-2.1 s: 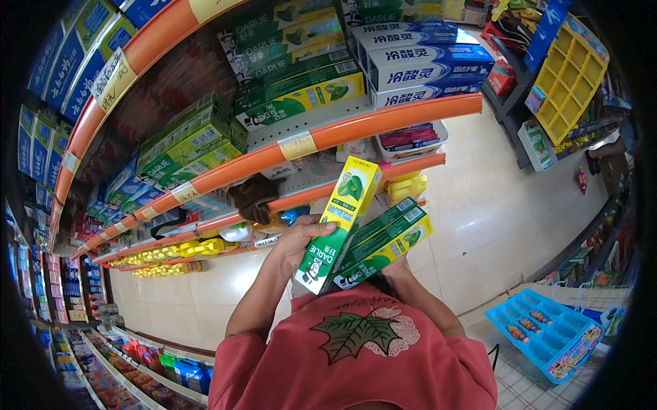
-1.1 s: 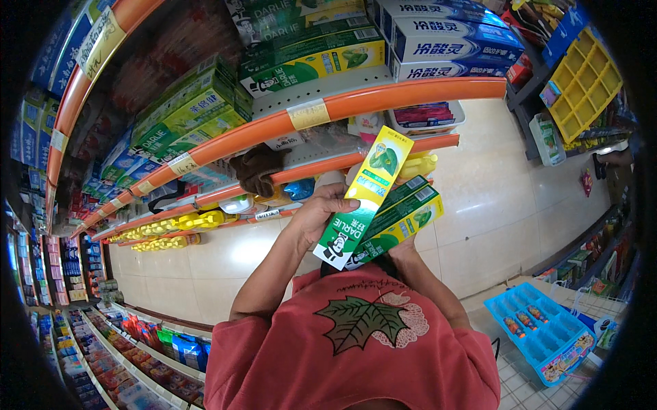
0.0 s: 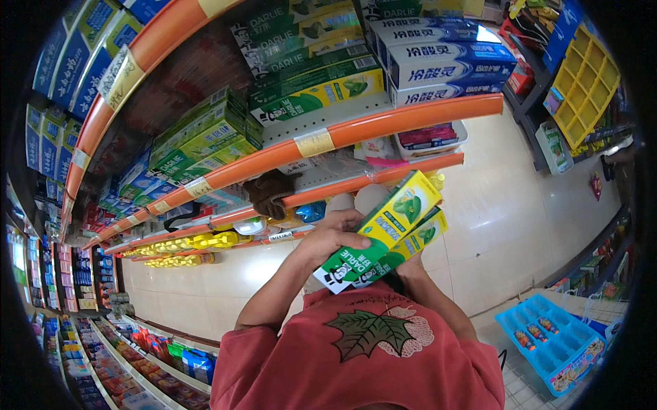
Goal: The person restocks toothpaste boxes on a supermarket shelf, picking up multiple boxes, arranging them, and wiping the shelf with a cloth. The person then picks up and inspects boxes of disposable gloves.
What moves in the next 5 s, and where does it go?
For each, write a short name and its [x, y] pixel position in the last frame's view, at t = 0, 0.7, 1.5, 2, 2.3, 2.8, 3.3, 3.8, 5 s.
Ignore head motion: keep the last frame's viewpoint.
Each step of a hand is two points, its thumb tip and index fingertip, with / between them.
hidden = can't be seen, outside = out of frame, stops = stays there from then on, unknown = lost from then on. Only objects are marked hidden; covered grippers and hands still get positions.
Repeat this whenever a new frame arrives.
green and yellow Darlie toothpaste box: [378, 232] [316, 108] [321, 104] [322, 113] stops
green and yellow Darlie toothpaste box: [404, 247] hidden hidden [398, 251] [399, 248] [397, 240] [388, 242] [386, 244] [317, 61]
green and yellow Darlie toothpaste box: [395, 234] hidden hidden [387, 230] [391, 227] [392, 218] [392, 219] [387, 221] [386, 235]
left hand: [369, 246]/[372, 226] [312, 126]/[303, 90] [311, 123]/[312, 93] [340, 153]/[343, 118] [386, 262]/[378, 229] [370, 263]/[370, 230] [363, 271]/[365, 226] [372, 265]/[366, 238] [295, 91]/[277, 58]

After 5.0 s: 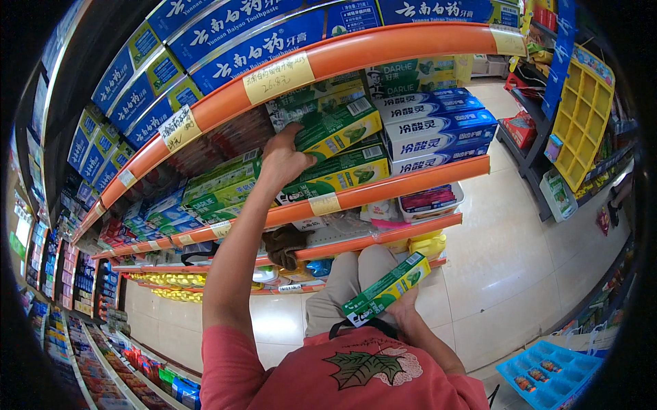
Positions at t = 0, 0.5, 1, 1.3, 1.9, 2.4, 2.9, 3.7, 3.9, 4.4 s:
green and yellow Darlie toothpaste box: [331, 134] [330, 141] [330, 143] [329, 143] [318, 141] stops
green and yellow Darlie toothpaste box: [387, 290] [389, 290] [390, 290] [390, 290] [396, 282] [382, 249] [379, 236] [337, 209] [332, 196] [326, 166]
left hand: [311, 159]/[299, 129] [313, 156]/[307, 126] [317, 153]/[315, 125] [316, 153]/[315, 123] [349, 258]/[356, 227] [344, 285]/[333, 254] [338, 266]/[326, 242] [302, 248]/[281, 218] [294, 235]/[273, 205] [288, 193]/[272, 164]
right hand: [416, 273]/[396, 270] [419, 276]/[395, 270] [419, 274]/[398, 270] [419, 273]/[398, 269] [427, 264]/[409, 256] [425, 230]/[401, 224] [426, 220]/[401, 203] [400, 211]/[393, 210] [393, 194]/[387, 192] [376, 169]/[377, 172]

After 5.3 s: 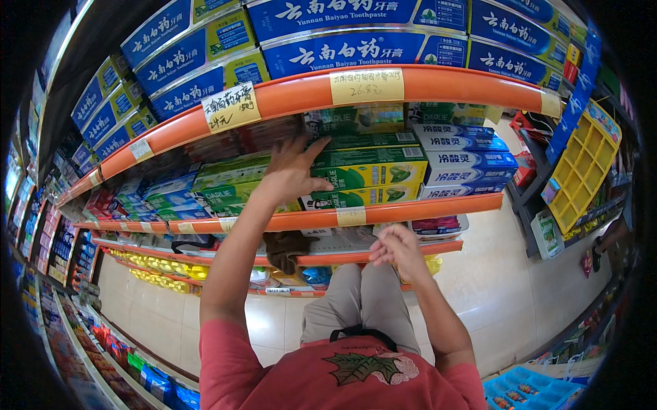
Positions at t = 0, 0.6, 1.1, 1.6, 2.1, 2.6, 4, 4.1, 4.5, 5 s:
light green Darlie tea toothpaste box: [236, 182] [236, 182] [236, 182] [235, 178] [241, 257] [344, 303] [380, 275] [383, 275] [372, 282] [366, 283]
left hand: [325, 188]/[323, 138] [331, 192]/[335, 134] [253, 201]/[240, 165] [250, 198]/[244, 169] [254, 271]/[237, 252] [344, 306]/[340, 296] [307, 273]/[314, 264] [283, 254]/[284, 244] [247, 181]/[242, 148] [239, 178]/[225, 159]
right hand: [383, 234]/[378, 237] [363, 238]/[359, 231] [356, 280]/[351, 280] [352, 290]/[347, 291] [341, 299]/[339, 295] [368, 287]/[357, 287] [406, 280]/[400, 268] [410, 277]/[404, 265] [402, 281]/[398, 266] [396, 281]/[391, 268]

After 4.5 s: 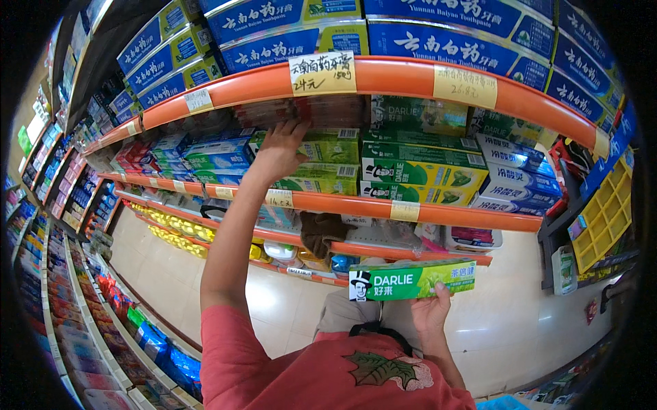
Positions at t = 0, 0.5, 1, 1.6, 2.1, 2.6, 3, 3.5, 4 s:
light green Darlie tea toothpaste box: [412, 281] [406, 280] [404, 290] [433, 285] [406, 285] [408, 281] [396, 285] [391, 299] [401, 296]
light green Darlie tea toothpaste box: [306, 146] [295, 135] [346, 273] [404, 288] [410, 299] [406, 305] [403, 303] [394, 316] [405, 311]
left hand: [304, 155]/[305, 121] [296, 151]/[284, 129] [336, 285]/[332, 271] [400, 297]/[394, 288] [401, 313]/[400, 284] [399, 322]/[402, 275] [396, 319]/[415, 277] [385, 287]/[382, 257] [316, 188]/[308, 162]
right hand: [438, 285]/[436, 269] [432, 284]/[429, 270] [418, 288]/[416, 282] [429, 283]/[415, 275] [438, 294]/[414, 278] [422, 290]/[407, 280] [422, 296]/[406, 282] [406, 306]/[394, 296] [396, 315]/[397, 303]

